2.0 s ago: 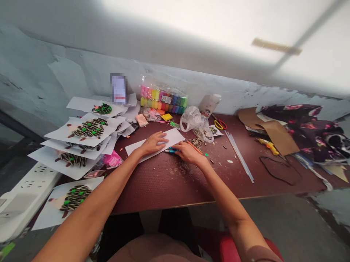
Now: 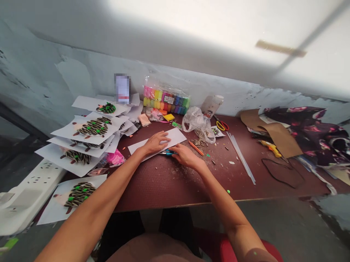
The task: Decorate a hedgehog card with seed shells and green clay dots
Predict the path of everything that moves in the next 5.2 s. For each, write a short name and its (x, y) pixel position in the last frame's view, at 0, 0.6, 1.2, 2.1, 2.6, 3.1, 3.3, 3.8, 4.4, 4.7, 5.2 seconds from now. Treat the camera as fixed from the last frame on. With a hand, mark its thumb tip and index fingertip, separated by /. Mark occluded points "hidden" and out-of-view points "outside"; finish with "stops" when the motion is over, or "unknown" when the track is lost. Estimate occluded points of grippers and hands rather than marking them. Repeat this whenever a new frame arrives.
blue utility knife: (172, 154) (175, 153) (173, 154) (170, 155) (169, 157) (167, 159) (165, 161) (162, 162) (158, 167) (180, 156) (199, 158)
left hand: (167, 144)/(171, 141) (165, 141)/(168, 143) (164, 145)/(169, 145) (163, 145)/(168, 144) (163, 146)/(168, 144) (162, 146)/(168, 144) (162, 146)/(168, 144) (162, 146)/(168, 144) (162, 146)/(168, 145) (163, 145)/(167, 145) (160, 144)/(164, 140)
right hand: (172, 155)/(168, 151) (176, 154)/(171, 151) (175, 155)/(170, 151) (172, 156)/(167, 153) (171, 158)/(165, 155) (166, 161)/(161, 157) (165, 162)/(160, 159) (162, 163)/(157, 160) (161, 167)/(154, 164) (183, 159)/(179, 154) (189, 153)/(185, 148)

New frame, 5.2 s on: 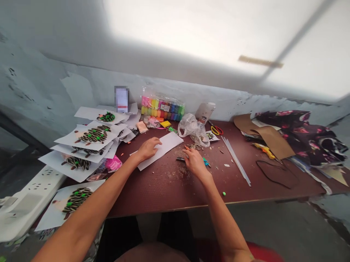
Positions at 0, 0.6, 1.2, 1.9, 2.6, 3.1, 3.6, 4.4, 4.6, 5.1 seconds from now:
flat white paper strip: (158, 149) (156, 150) (160, 141) (148, 131) (150, 124) (152, 128) stops
white paper strip with a fold: (159, 151) (157, 151) (162, 144) (177, 123) (182, 129) (163, 143) (157, 157) (160, 150) (160, 149) (162, 143)
left hand: (156, 149)/(161, 145) (154, 149)/(152, 143) (160, 143)/(160, 142) (144, 130)/(146, 127) (149, 122)/(147, 115) (163, 139)/(162, 141) (158, 154)/(158, 151) (159, 145)/(160, 143) (159, 145)/(160, 144) (157, 144)/(157, 143)
right hand: (184, 157)/(181, 152) (170, 149)/(167, 146) (168, 140)/(169, 145) (181, 131)/(180, 136) (187, 132)/(187, 134) (171, 139)/(171, 138) (174, 137)/(174, 137) (166, 145)/(165, 143) (166, 146)/(164, 143) (169, 142)/(168, 141)

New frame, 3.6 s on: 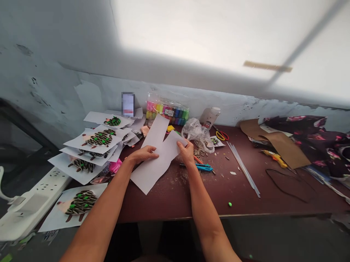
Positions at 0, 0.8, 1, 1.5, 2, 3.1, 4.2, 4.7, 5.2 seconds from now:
white paper strip with a fold: (159, 162) (162, 154) (162, 154) (165, 148) (174, 137) (161, 162) (159, 172) (155, 171) (156, 171)
left hand: (160, 158)/(161, 156) (162, 150)/(163, 148) (162, 149)/(163, 148) (159, 149)/(159, 147) (155, 146)/(151, 144) (154, 151)/(154, 152) (153, 153)/(157, 154) (157, 155)/(158, 156) (158, 154)/(158, 155)
right hand: (177, 142)/(177, 141) (169, 150)/(168, 147) (168, 151)/(167, 148) (172, 147)/(171, 145) (179, 141)/(179, 142) (169, 154)/(166, 154) (172, 161)/(165, 162) (170, 163)/(163, 163) (169, 157)/(165, 153)

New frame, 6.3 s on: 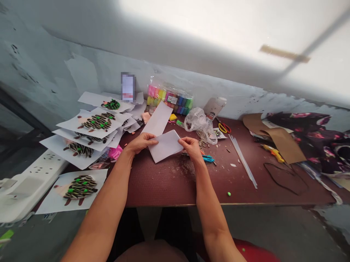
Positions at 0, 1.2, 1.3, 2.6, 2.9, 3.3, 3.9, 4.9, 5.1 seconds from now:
blue utility knife: (205, 158) (205, 158) (205, 158) (205, 158) (205, 158) (205, 158) (205, 158) (196, 156) (189, 148)
white paper strip with a fold: (166, 146) (164, 143) (163, 141) (164, 141) (159, 147) (158, 150) (158, 147) (157, 141) (156, 142)
left hand: (161, 144)/(160, 143) (161, 137)/(160, 136) (158, 135)/(158, 134) (157, 136)/(155, 136) (155, 135)/(153, 134) (153, 140)/(154, 138) (150, 136)/(152, 135) (150, 130)/(154, 129) (150, 132)/(153, 130)
right hand: (178, 140)/(178, 143) (178, 138)/(179, 144) (175, 141)/(178, 147) (177, 142)/(180, 145) (171, 154)/(174, 156) (164, 156)/(165, 159) (152, 166)/(154, 168) (191, 155)/(189, 148) (184, 148)/(183, 143)

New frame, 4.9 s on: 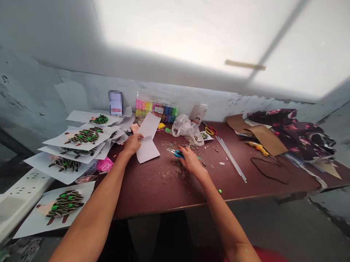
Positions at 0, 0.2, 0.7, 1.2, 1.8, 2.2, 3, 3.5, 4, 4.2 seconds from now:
blue utility knife: (180, 154) (172, 148) (170, 146) (172, 145) (173, 144) (174, 145) (170, 148) (173, 150) stops
flat white paper strip: (148, 129) (148, 129) (148, 129) (157, 127) (162, 126) (154, 129) stops
white paper strip with a fold: (147, 149) (146, 150) (146, 147) (149, 143) (153, 128) (147, 134) (148, 150) stops
left hand: (139, 140)/(143, 138) (139, 141)/(143, 139) (140, 138)/(142, 136) (145, 133)/(148, 133) (144, 121)/(146, 120) (135, 131)/(137, 127) (138, 139)/(144, 135) (149, 146)/(152, 142) (152, 147)/(155, 144) (153, 149)/(155, 144)
right hand: (181, 158)/(178, 152) (172, 151)/(171, 147) (168, 151)/(168, 147) (169, 150)/(169, 147) (171, 150)/(171, 147) (172, 149)/(172, 145) (171, 152)/(171, 148) (174, 155)/(172, 151) stops

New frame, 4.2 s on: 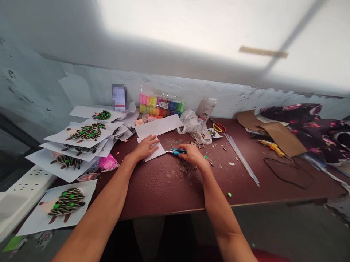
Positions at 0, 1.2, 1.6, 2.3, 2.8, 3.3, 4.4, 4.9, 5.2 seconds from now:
blue utility knife: (180, 152) (179, 152) (179, 151) (178, 154) (177, 156) (176, 156) (171, 157) stops
right hand: (179, 155)/(177, 150) (179, 155)/(176, 151) (179, 155)/(176, 150) (177, 158)/(174, 154) (176, 159)/(174, 155) (175, 159)/(173, 156) (170, 161)/(169, 158) (169, 161)/(167, 158) (168, 162)/(166, 159)

